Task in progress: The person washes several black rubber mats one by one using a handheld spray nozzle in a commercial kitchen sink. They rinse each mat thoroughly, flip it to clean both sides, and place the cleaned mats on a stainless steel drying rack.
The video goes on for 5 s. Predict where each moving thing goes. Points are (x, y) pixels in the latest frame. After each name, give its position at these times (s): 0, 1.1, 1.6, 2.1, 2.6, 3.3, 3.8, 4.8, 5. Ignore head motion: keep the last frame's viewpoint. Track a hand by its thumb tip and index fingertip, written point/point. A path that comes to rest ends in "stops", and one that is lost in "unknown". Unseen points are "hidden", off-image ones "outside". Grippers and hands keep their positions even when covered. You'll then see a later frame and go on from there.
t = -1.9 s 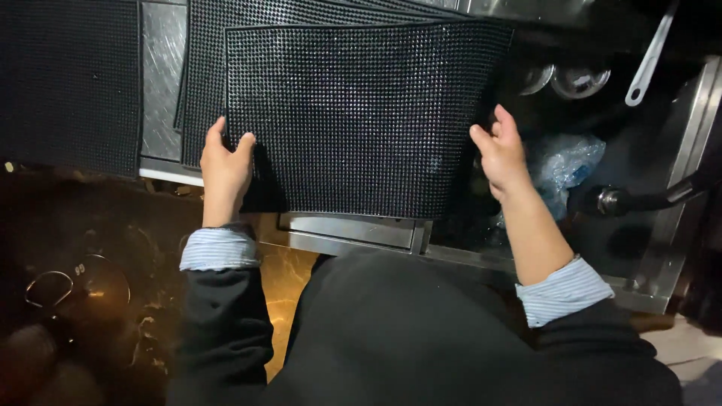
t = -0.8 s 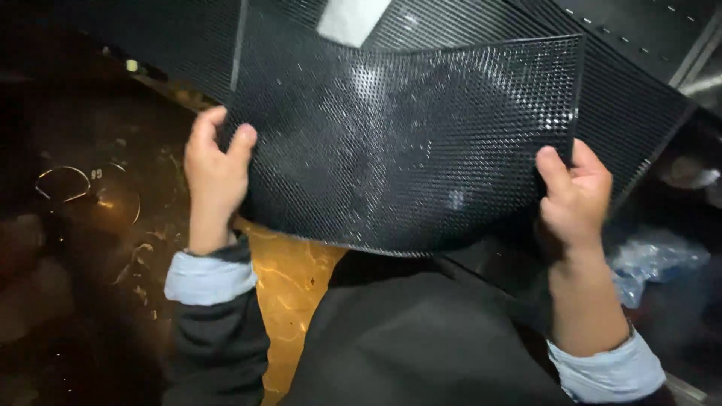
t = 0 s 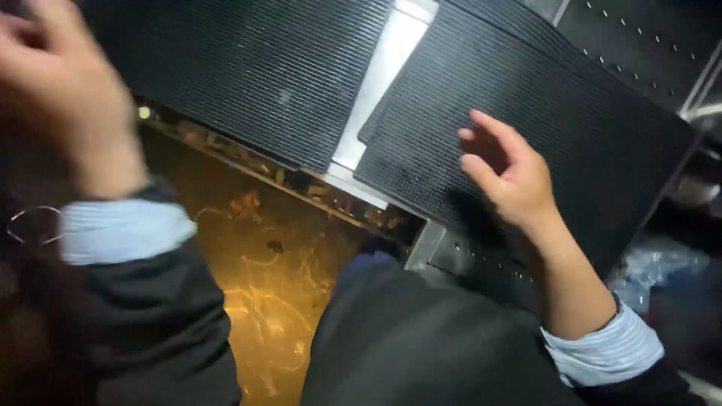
black rubber mat: (525, 147) (654, 207) (678, 233) (660, 232) (701, 244) (660, 238) (648, 235) (660, 241) (671, 268)
spray nozzle on black hose: outside outside outside outside outside (708, 288) (667, 267) (680, 265) (680, 265)
left hand: (43, 8)/(59, 24) (571, 193)/(567, 159) (581, 234)/(559, 222) (570, 237)/(547, 233) (603, 252)/(603, 223) (617, 267)/(632, 240) (605, 256)/(614, 229) (640, 283)/(660, 251) (593, 271)/(604, 236)
right hand: (469, 158)/(481, 113) (675, 279)/(687, 273) (711, 305)/(714, 307) outside outside (717, 301)/outside (684, 291)/(684, 275) (671, 288)/(679, 273) (692, 313)/(710, 280)

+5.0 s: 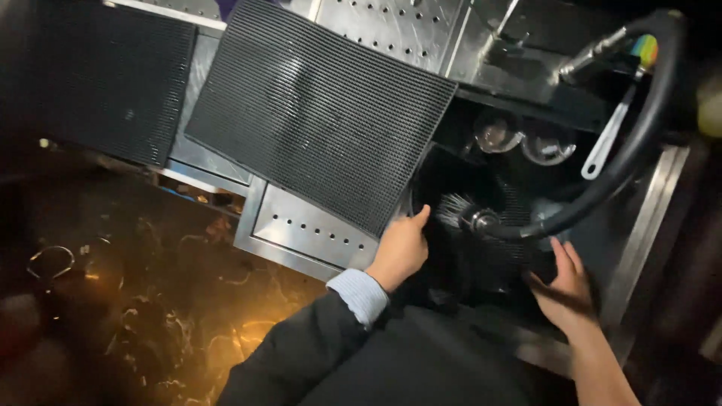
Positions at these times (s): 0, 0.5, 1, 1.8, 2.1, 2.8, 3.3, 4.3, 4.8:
black rubber mat: (474, 226) (441, 233) (480, 226) (460, 232) (472, 224) (467, 219) (465, 200) (445, 213) (424, 210)
spray nozzle on black hose: (478, 221) (452, 187) (478, 235) (472, 202) (490, 251) (510, 253) (501, 226) (481, 235) (463, 228)
left hand: (418, 240)/(428, 206) (421, 243)/(426, 209) (451, 264)/(465, 228) (454, 263)/(466, 234) (466, 252)/(480, 223) (467, 249)/(482, 227) (432, 212)/(451, 191) (387, 218)/(413, 184) (364, 206)/(386, 179)
right hand: (525, 273)/(553, 241) (448, 201)/(454, 196) (483, 250)/(486, 248) (469, 214)/(473, 218) (495, 264)/(501, 263) (505, 260)/(514, 256) (489, 239)/(500, 242) (483, 247)/(492, 247) (463, 241)/(474, 240)

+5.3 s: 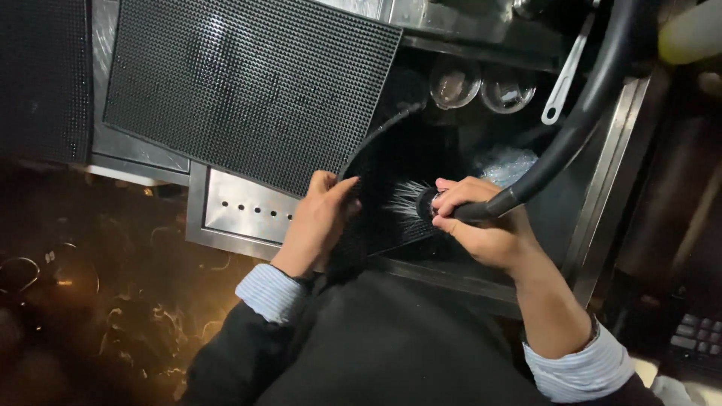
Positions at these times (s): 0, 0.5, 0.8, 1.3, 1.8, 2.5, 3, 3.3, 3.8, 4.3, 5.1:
black rubber mat: (395, 186) (408, 173) (410, 170) (410, 167) (411, 168) (411, 192) (410, 196) (381, 191) (367, 192) (354, 193) (250, 152)
spray nozzle on black hose: (432, 204) (441, 205) (428, 212) (413, 202) (418, 203) (489, 210) (492, 194) (495, 199) (502, 199) stops
left hand: (352, 200)/(356, 176) (374, 200)/(382, 177) (375, 198)/(381, 173) (372, 200)/(381, 174) (373, 201)/(378, 173) (352, 205)/(349, 166) (354, 213)/(350, 166) (345, 224)/(338, 174) (329, 226)/(322, 179) (316, 228)/(309, 182) (76, 104)/(79, 41)
right hand: (430, 216)/(441, 217) (438, 220)/(446, 218) (426, 221)/(434, 220) (413, 212)/(422, 211) (419, 213)/(428, 212) (490, 219)/(496, 219) (489, 207)/(492, 206) (515, 219)/(502, 211) (567, 22)/outside outside (363, 304)/(358, 221)

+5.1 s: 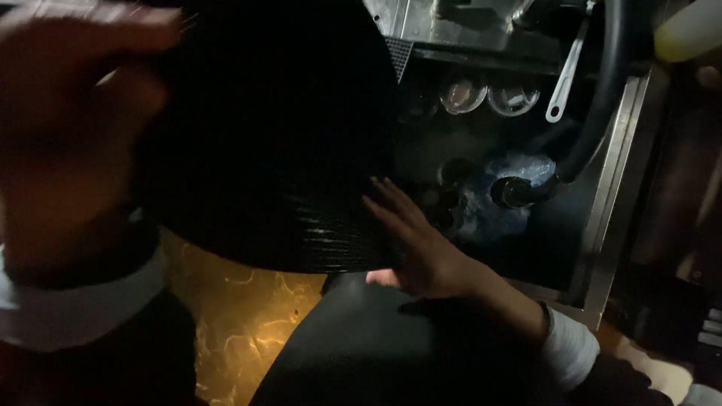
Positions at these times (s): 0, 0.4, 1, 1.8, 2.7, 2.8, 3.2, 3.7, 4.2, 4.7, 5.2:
black rubber mat: (276, 141) (290, 162) (318, 160) (190, 146) (74, 87) stops
black rubber mat: (397, 56) (397, 56) (397, 56) (397, 56) (397, 56) (397, 56) (258, 85) (233, 100) (240, 144) (249, 129) (347, 165)
left hand: (157, 72)/(162, 32) (171, 160)/(174, 140) (172, 180)/(166, 160) (1, 158)/outside (128, 111)/(123, 94) (164, 114)/(152, 93) (199, 111)/(167, 81) (183, 84)/(182, 76) (177, 116)/(180, 94) (182, 123)/(191, 114) (272, 152)/(262, 146)
right hand: (375, 285)/(368, 202) (394, 197)/(419, 162) (401, 173)/(419, 159) (253, 128)/(261, 110) (223, 120)/(219, 110) (258, 122)/(255, 111) (381, 158)/(423, 141) (391, 153)/(402, 148) (379, 153)/(393, 144) (388, 133)/(402, 120) (474, 202)/(487, 184)

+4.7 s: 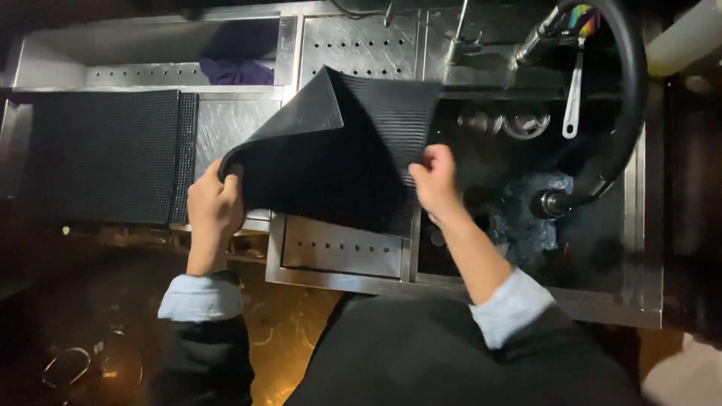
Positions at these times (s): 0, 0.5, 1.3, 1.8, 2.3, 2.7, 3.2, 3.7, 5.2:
black rubber mat: (338, 158) (397, 195) (482, 188) (465, 184) (460, 179) (470, 200) (461, 190) (463, 207) (474, 192)
spray nozzle on black hose: (549, 203) (549, 203) (549, 203) (549, 203) (549, 203) (488, 167) (473, 211) (452, 167) (517, 225)
left hand: (232, 174)/(238, 165) (308, 194)/(295, 191) (403, 191)/(395, 193) (399, 191)/(391, 189) (401, 202)/(397, 169) (450, 217)/(445, 199) (439, 210)/(438, 196) (430, 212)/(436, 201) (426, 204)/(431, 173)
right hand: (414, 166)/(425, 153) (499, 222)/(508, 204) (589, 203)/(583, 199) (577, 61)/(588, 38) (592, 193)/(569, 158) (491, 183)/(498, 184) (477, 218)/(482, 214) (454, 186)/(461, 185) (519, 230)/(524, 227)

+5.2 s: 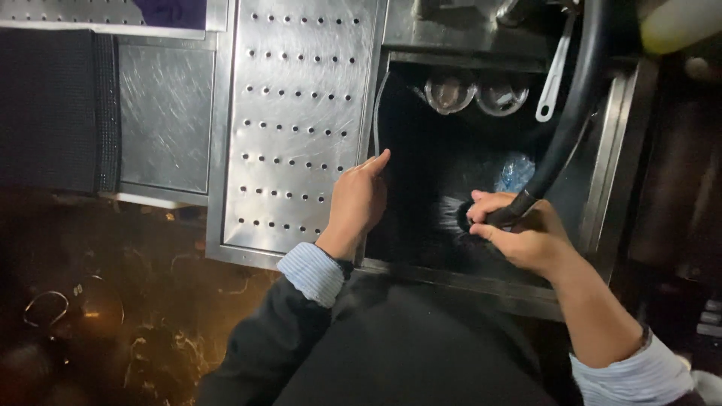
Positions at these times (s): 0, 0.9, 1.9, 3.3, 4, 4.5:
black rubber mat: (423, 180) (402, 178) (391, 173) (386, 173) (382, 174) (377, 170)
spray nozzle on black hose: (469, 217) (457, 189) (465, 176) (479, 215) (487, 214) (496, 207)
left hand: (378, 184)/(386, 151) (352, 176)/(368, 145) (357, 184)/(352, 145) (339, 182)/(356, 157) (331, 178)/(347, 156) (326, 200)/(341, 166)
right hand: (468, 224)/(474, 221) (457, 201)/(467, 198) (471, 184)/(471, 182) (483, 220)/(493, 221) (521, 223)/(498, 201) (561, 4)/(578, 6)

